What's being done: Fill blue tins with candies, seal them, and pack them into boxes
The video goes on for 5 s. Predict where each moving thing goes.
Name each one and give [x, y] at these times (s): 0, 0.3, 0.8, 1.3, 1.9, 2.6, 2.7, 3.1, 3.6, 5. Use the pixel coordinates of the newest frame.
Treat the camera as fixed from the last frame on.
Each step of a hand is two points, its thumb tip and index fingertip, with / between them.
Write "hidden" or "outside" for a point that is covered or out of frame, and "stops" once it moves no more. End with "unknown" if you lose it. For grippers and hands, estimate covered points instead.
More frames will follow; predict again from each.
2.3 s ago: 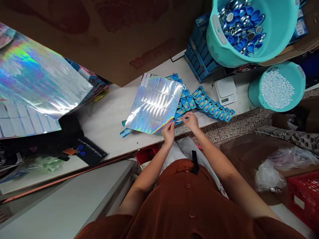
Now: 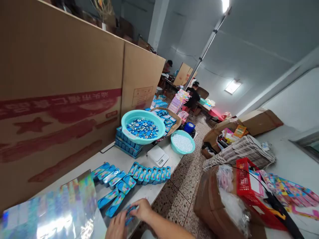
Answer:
holographic sticker sheet: [55, 214] [55, 214] outside outside outside outside outside outside hidden outside
small blue candy tin: [130, 214] outside outside outside outside stops
right hand: [128, 216]/[128, 212] [130, 215]/[132, 223] outside outside outside [133, 219]/[137, 190] [116, 221]/[118, 192] [115, 208]/[111, 208] outside outside

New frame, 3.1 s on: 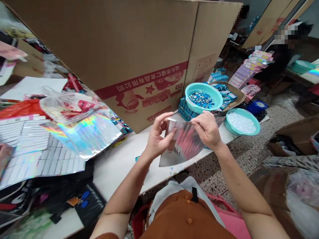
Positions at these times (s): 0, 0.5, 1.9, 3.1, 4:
holographic sticker sheet: [183, 141] [182, 168] [191, 187] [184, 183] [182, 170]
left hand: [177, 131]/[172, 114] [184, 152]/[183, 139] [194, 182]/[193, 175] [191, 178]/[190, 172] [178, 162]/[180, 160]
right hand: [193, 124]/[190, 125] [196, 149]/[194, 153] [197, 181]/[191, 174] [194, 179]/[188, 171] [200, 163]/[199, 164]

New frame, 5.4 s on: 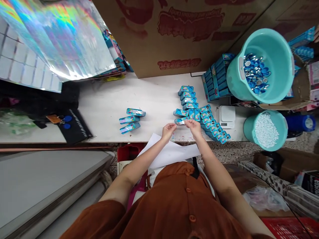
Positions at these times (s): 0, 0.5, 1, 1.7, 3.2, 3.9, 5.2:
holographic sticker sheet: [168, 153] [168, 153] [168, 153] [168, 153] [168, 153] [168, 153] [183, 141]
small blue candy tin: [181, 121] [182, 122] [182, 122] [182, 121] [182, 121] [184, 120] [141, 128]
left hand: [177, 125]/[175, 125] [176, 122]/[176, 123] [177, 124]/[176, 125] [178, 123]/[177, 122] [178, 123]/[175, 123] [183, 125]/[180, 117] [177, 145]/[180, 136]
right hand: [185, 121]/[186, 122] [180, 125]/[182, 125] [181, 124]/[183, 125] [186, 119]/[186, 121] [187, 120]/[191, 118] [191, 123]/[193, 123] unknown

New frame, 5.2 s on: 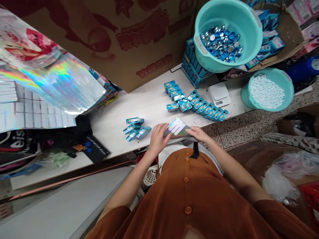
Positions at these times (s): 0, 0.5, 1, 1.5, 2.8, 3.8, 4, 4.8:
holographic sticker sheet: [177, 129] [168, 145] [170, 143] [170, 140] [169, 134] [167, 129] stops
holographic sticker strip: hidden hidden hidden hidden [187, 113] [170, 106] stops
left hand: [171, 134]/[171, 125] [176, 136]/[177, 132] [178, 134]/[175, 133] [177, 132]/[177, 132] [187, 130]/[192, 135] [165, 106]/[165, 109] stops

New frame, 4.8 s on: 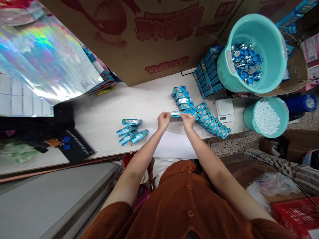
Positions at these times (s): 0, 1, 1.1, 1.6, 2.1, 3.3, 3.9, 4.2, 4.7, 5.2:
holographic sticker sheet: [174, 145] [174, 145] [174, 145] [172, 145] [181, 147] [203, 187] [225, 200] [225, 205] [218, 198] [224, 198]
small blue candy tin: [175, 114] [177, 114] [177, 114] [177, 116] [146, 120] stops
right hand: [180, 113]/[181, 114] [181, 114]/[183, 114] [181, 114]/[183, 114] [189, 159]/[186, 151] [190, 152]/[189, 150] [203, 154]/[195, 149] [205, 165]/[200, 164] [202, 164]/[200, 157] [198, 162]/[192, 156] [200, 162]/[195, 157]

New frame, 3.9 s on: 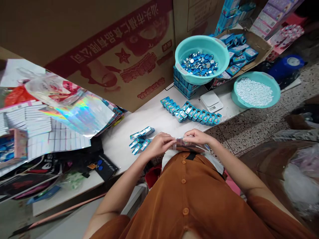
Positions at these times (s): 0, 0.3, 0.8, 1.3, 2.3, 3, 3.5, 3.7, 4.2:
holographic sticker sheet: [180, 146] [175, 146] [175, 145] [176, 145] [179, 144] [183, 134] stops
holographic sticker strip: hidden hidden hidden hidden [183, 135] [191, 126] [194, 124] [193, 123] [183, 120]
left hand: [176, 142]/[177, 144] [174, 140]/[175, 144] [173, 137]/[170, 145] [175, 136]/[172, 144] [174, 133]/[173, 135] [179, 118]/[184, 114] [179, 122]/[182, 118] [181, 124]/[182, 118] [174, 121]/[174, 121]
right hand: [183, 140]/[185, 143] [180, 140]/[176, 135] [180, 140]/[174, 137] [181, 140]/[176, 137] [189, 133]/[189, 134] [197, 125]/[198, 127] [201, 124]/[201, 126] [200, 123]/[200, 126] [189, 120]/[190, 122]

